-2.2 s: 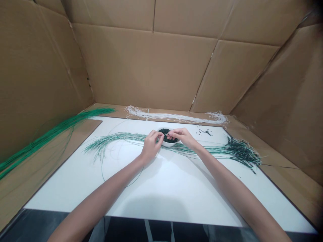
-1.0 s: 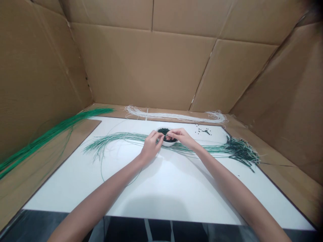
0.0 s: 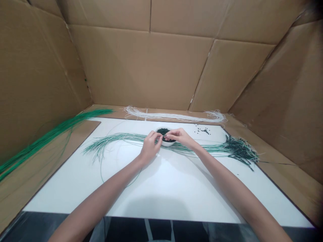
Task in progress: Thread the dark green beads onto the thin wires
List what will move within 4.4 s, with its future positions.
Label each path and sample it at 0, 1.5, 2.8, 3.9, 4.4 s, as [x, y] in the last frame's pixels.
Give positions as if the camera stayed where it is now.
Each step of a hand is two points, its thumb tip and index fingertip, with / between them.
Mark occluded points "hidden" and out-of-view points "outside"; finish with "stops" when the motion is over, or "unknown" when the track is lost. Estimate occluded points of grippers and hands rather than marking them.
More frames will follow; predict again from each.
right hand: [167, 136]/[165, 138] [167, 135]/[165, 136] [167, 134]/[164, 136] [169, 135]/[168, 132] [169, 136]/[168, 133]

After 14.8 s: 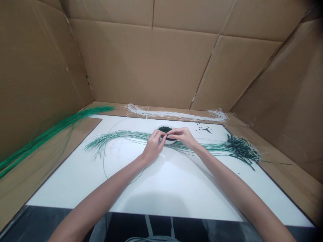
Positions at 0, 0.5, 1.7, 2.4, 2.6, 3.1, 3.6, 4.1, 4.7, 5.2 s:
right hand: [169, 137]/[167, 135] [169, 137]/[168, 135] [169, 134]/[166, 135] [169, 133]/[167, 134] [170, 132]/[167, 133] [170, 132]/[167, 130] [169, 132]/[167, 133] [171, 129]/[170, 132] [172, 128]/[169, 124] [172, 128]/[170, 130]

